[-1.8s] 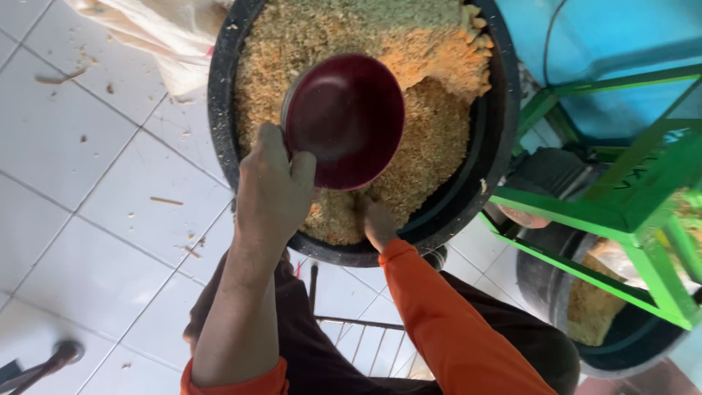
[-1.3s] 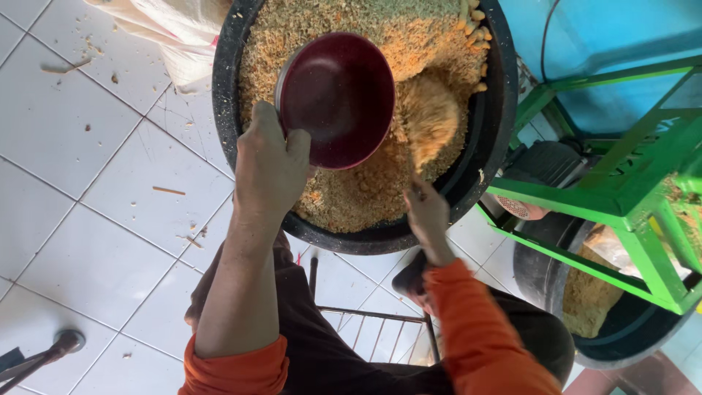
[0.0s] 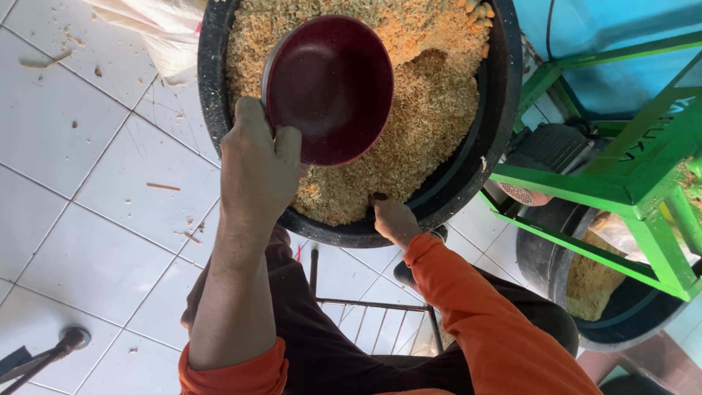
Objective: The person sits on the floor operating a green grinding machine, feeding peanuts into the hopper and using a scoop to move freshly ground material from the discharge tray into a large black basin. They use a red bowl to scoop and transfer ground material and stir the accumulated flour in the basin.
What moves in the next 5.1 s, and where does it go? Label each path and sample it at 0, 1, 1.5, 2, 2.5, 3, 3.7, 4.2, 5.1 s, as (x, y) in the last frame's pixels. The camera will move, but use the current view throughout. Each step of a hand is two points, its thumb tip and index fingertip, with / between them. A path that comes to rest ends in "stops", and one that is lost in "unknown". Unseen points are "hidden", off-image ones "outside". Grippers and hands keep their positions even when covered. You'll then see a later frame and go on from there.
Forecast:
dark red bowl with black outside: (328, 90) (324, 87) (328, 90) (320, 95) (312, 91) (308, 83) (316, 91) (321, 93) (324, 93)
long wooden spatula: (380, 200) (368, 197) (363, 196) (372, 219) (372, 219) (372, 219) (386, 213) (396, 208) hidden
left hand: (280, 125)/(271, 124) (278, 120)/(267, 122) (280, 120)/(266, 116) (275, 128)/(265, 128) (267, 123)/(257, 125) (262, 117)/(254, 119) (268, 126)/(259, 127) (274, 123)/(263, 125) (280, 127)/(267, 124)
right hand: (380, 213)/(379, 210) (411, 200)/(409, 193) (363, 218)/(363, 216) (375, 164)/(371, 150) (374, 150)/(376, 140) (401, 171)/(411, 172) (347, 177)/(355, 188) (387, 157)/(382, 171) (363, 142)/(363, 133)

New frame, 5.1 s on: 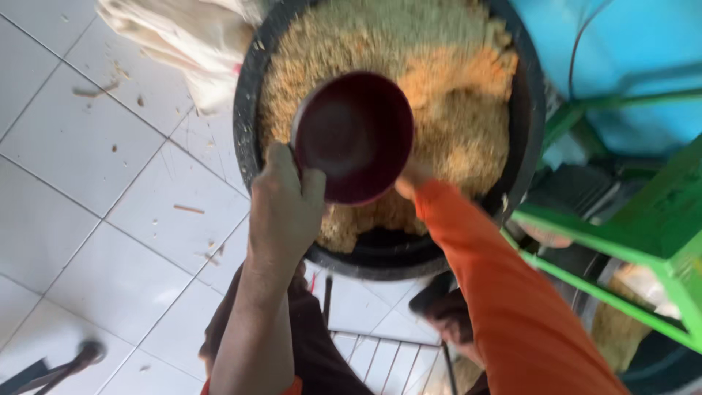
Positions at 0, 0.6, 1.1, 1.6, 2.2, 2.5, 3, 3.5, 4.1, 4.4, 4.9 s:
dark red bowl with black outside: (352, 137) (332, 133) (328, 127) (330, 130) (340, 132) (332, 133) (328, 125) (339, 129) (340, 126) (332, 127) (336, 129)
long wooden spatula: hidden hidden (408, 198) (410, 139) (479, 155) (466, 184) (447, 227) (410, 230) (424, 220) (405, 247) (386, 246)
left hand: (309, 167)/(296, 164) (288, 169)/(281, 171) (287, 163)/(278, 162) (284, 169)/(272, 162) (294, 167)/(286, 163) (289, 166)/(280, 161) (284, 164)/(278, 162) (293, 165)/(286, 164) stops
right hand: (383, 172)/(383, 164) (411, 149)/(416, 139) (415, 201)/(417, 202) (398, 145)/(376, 135) (431, 154)/(438, 156) (382, 129)/(383, 133) (464, 242)/(466, 243) (404, 232)/(411, 244) (424, 215)/(425, 227) (384, 232)/(393, 235) (380, 209)/(377, 224)

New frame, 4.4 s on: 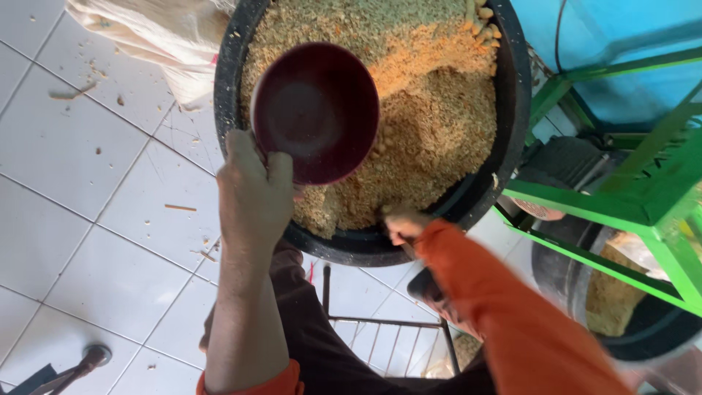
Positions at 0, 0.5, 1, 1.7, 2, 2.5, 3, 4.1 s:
dark red bowl with black outside: (315, 113) (319, 115) (310, 118) (303, 108) (350, 130) (386, 127) (358, 164) (420, 171)
long wooden spatula: (399, 230) (380, 230) (391, 204) (461, 150) (461, 128) stops
left hand: (275, 152)/(267, 150) (278, 151)/(270, 153) (270, 153)/(264, 148) (262, 144)/(251, 146) (306, 147)/(297, 147) (325, 155)/(292, 136) (329, 167)/(295, 146) (421, 174)/(408, 125)
right hand: (378, 216)/(387, 219) (373, 194)/(371, 209) (389, 206)/(390, 205) (462, 182)/(471, 153) (422, 166)/(399, 131) (392, 160)/(389, 123) (371, 183)/(353, 142) (455, 161)/(430, 149)

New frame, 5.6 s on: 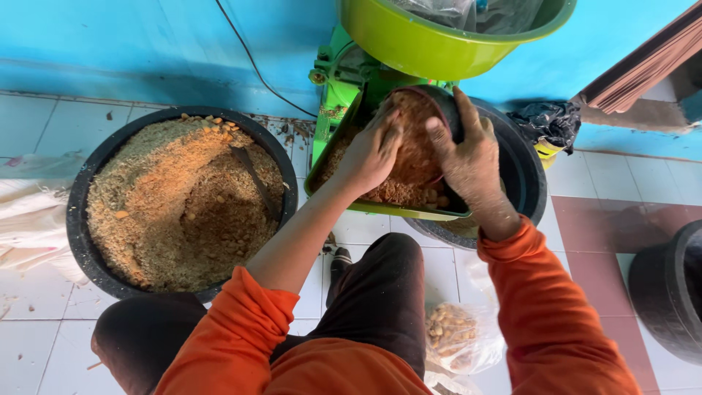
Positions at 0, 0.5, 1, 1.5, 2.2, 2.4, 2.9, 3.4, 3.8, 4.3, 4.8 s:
dark red bowl with black outside: (422, 134) (412, 130) (408, 116) (397, 119) (406, 117) (377, 94) (173, 183) (217, 231) stops
long wooden spatula: (257, 181) (257, 181) (257, 181) (257, 181) (257, 181) (257, 181) (257, 181) (257, 181) (258, 184) (241, 195) (189, 199)
left hand: (401, 128)/(398, 103) (361, 127)/(356, 122) (347, 113)/(348, 96) (350, 115)/(352, 83) (369, 103)/(365, 68) (338, 85)/(332, 50) (158, 203)/(160, 208) (226, 230)/(212, 234) (295, 211)/(282, 215) (246, 235)/(243, 240) (179, 252)/(174, 254)
right hand: (429, 125)/(461, 91) (413, 147)/(438, 104) (386, 146)/(408, 94) (388, 157)/(399, 109) (410, 172)/(429, 102) (410, 161)/(429, 73) (415, 186)/(410, 150) (456, 195)/(445, 179) (429, 206)/(429, 168) (430, 194)/(427, 163) (425, 166)/(422, 148)

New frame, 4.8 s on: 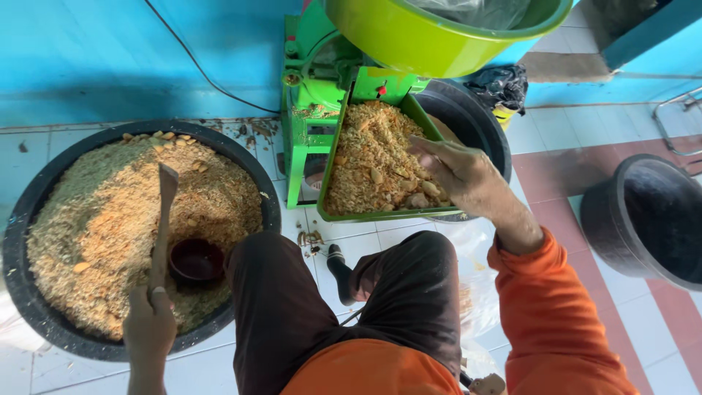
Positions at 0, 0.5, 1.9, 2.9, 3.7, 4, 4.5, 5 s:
long wooden spatula: (161, 234) (99, 223) (272, 196) (365, 200) (466, 131) (491, 114) (464, 127) (464, 99)
left hand: (159, 291)/(153, 294) (92, 309)/(87, 321) (196, 301)/(176, 293) (251, 275)/(233, 270) (450, 135)/(468, 124) (376, 111)/(364, 111) (357, 138)/(341, 155) (360, 151)/(356, 151)
right hand: (425, 161)/(417, 142) (417, 201)/(409, 196) (380, 149)/(379, 143) (398, 159)/(383, 154) (430, 144)/(441, 130) (491, 99)/(503, 98) (463, 111)/(483, 108) (452, 82)/(474, 79)

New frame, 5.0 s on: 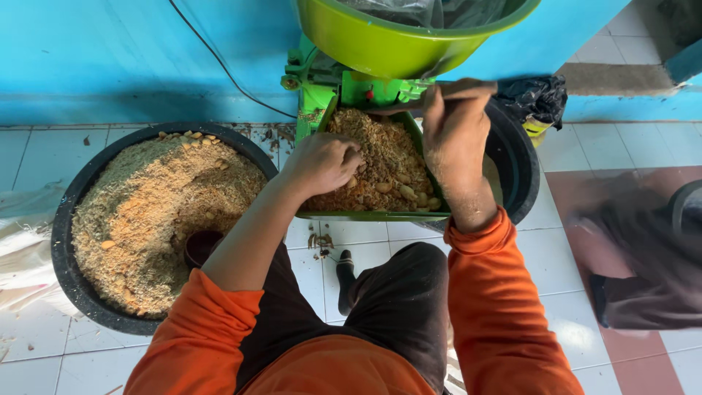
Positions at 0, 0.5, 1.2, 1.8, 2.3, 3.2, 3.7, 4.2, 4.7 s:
long wooden spatula: (430, 101) (430, 124) (425, 125) (422, 124) (422, 121) (406, 127) (448, 131) (409, 137) (399, 150)
left hand: (357, 155)/(355, 156) (354, 161)/(354, 161) (359, 121)/(336, 149) (358, 121)/(332, 154) (344, 119)/(343, 121) (344, 123)/(323, 148) (345, 134)/(346, 138) (340, 156)/(341, 143) (341, 163)/(342, 149)
right hand: (438, 87)/(461, 84) (436, 117)/(458, 113) (442, 118)/(494, 92) (435, 124)/(467, 120) (451, 111)/(488, 107) (422, 134)/(452, 129) (474, 117)/(514, 122) (425, 156)/(454, 152) (419, 160)/(449, 157)

